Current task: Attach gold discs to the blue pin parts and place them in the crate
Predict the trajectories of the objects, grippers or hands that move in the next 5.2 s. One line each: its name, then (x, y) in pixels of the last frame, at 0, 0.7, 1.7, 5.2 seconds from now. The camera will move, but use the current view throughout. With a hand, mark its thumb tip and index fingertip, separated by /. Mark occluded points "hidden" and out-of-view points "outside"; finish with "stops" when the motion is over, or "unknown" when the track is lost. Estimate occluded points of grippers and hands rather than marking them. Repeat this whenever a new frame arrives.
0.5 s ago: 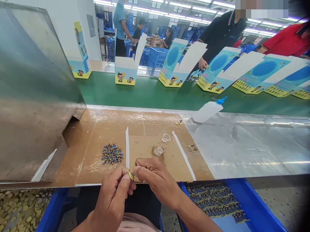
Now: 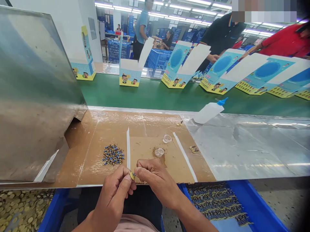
gold disc with blue pin part: (132, 175) (132, 177) (133, 175) outside
left hand: (129, 173)/(133, 187) (129, 174)/(131, 189) (129, 178)/(135, 180) unknown
right hand: (137, 170)/(145, 184) (135, 171)/(145, 186) (137, 178)/(139, 189) (237, 230)/outside

